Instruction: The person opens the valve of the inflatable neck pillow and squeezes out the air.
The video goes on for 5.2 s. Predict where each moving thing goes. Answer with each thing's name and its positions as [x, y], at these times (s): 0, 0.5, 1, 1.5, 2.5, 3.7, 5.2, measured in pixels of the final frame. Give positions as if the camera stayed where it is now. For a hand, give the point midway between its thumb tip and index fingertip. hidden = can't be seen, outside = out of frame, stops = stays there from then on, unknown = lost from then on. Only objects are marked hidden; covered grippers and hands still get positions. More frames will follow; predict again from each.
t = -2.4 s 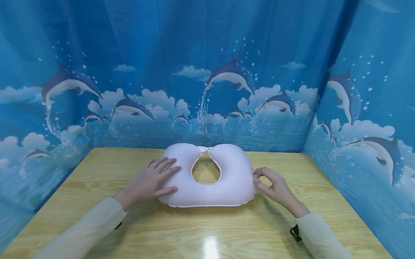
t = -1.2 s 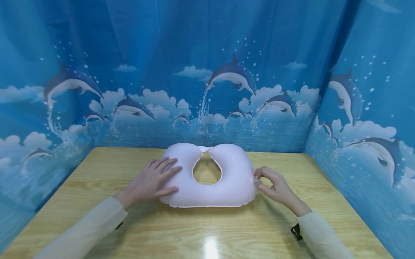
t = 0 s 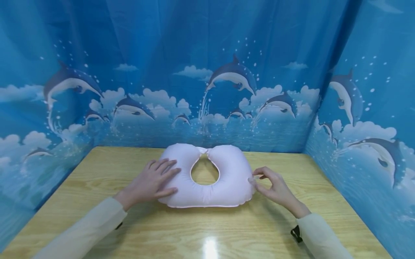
right hand: [253, 180] [247, 181] [243, 181] [243, 183] [242, 186] stops

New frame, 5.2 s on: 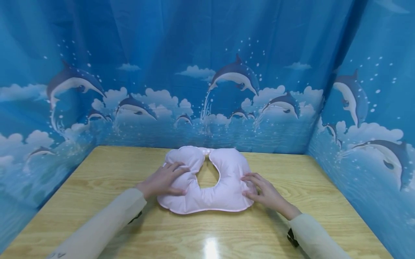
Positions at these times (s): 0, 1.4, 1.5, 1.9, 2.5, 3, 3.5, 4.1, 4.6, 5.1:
right hand: [241, 187] [239, 190] [239, 190] [239, 190] [238, 190] [239, 190] [237, 190] [237, 191] [236, 192] [236, 196]

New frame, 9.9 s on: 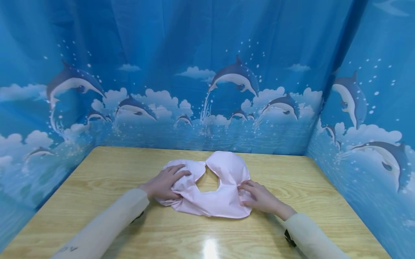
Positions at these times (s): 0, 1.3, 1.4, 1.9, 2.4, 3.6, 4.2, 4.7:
left hand: [187, 186] [188, 190] [188, 191] [189, 193] [192, 190] [195, 189] [185, 196] [183, 197]

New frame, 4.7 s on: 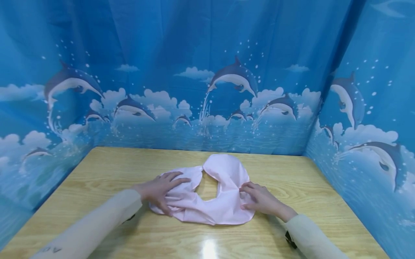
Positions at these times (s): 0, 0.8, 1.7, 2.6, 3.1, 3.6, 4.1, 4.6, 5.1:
left hand: [182, 197] [187, 196] [192, 196] [195, 195] [197, 197] [197, 202] [200, 201] [197, 202] [202, 192]

